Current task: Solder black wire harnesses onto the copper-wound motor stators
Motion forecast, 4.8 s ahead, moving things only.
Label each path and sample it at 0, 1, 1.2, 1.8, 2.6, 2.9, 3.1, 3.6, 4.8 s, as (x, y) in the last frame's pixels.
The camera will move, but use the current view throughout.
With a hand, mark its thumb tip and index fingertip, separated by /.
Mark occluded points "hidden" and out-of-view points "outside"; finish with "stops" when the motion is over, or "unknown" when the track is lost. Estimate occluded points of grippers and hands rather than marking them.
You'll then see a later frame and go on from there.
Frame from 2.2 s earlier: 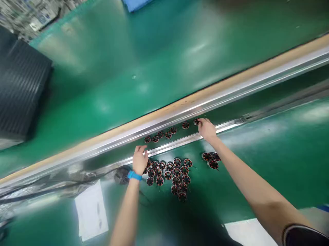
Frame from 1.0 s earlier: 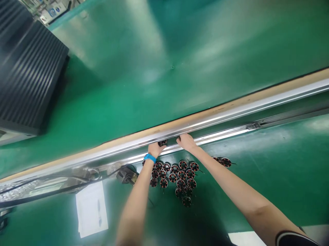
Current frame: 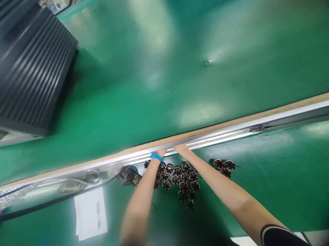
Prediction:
bunch of copper-wound motor stators: (171, 150) (178, 161) (180, 164) (177, 166) (177, 166) (177, 166) (177, 166) hidden hidden
copper-wound motor stator: hidden hidden hidden (149, 135) (169, 205) stops
left hand: (169, 146)/(167, 141) (181, 177)/(178, 165) (176, 166)/(171, 157) (153, 136)/(149, 135) (170, 221)/(165, 208) outside outside/(101, 239) (79, 217)/(80, 206) (80, 214)/(77, 208)

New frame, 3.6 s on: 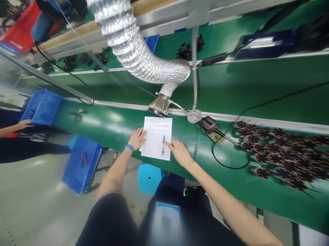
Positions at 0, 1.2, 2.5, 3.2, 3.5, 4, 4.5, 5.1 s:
ballpoint pen: (163, 145) (170, 140) (160, 129) stops
left hand: (145, 139)/(146, 133) (144, 139)/(145, 132) (150, 133)/(153, 120) stops
right hand: (174, 149)/(167, 144) (164, 135)/(164, 133) (155, 124)/(156, 129) (154, 126)/(156, 131) stops

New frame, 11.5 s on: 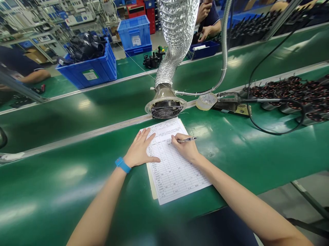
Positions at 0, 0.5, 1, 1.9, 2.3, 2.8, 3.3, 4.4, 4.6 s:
right hand: (173, 136)/(181, 144) (173, 137)/(182, 144) (173, 137)/(181, 144) (173, 137)/(182, 144) (174, 137)/(182, 145) (168, 138)/(174, 145) (172, 138)/(179, 147) (173, 137)/(180, 147) (171, 137)/(174, 145)

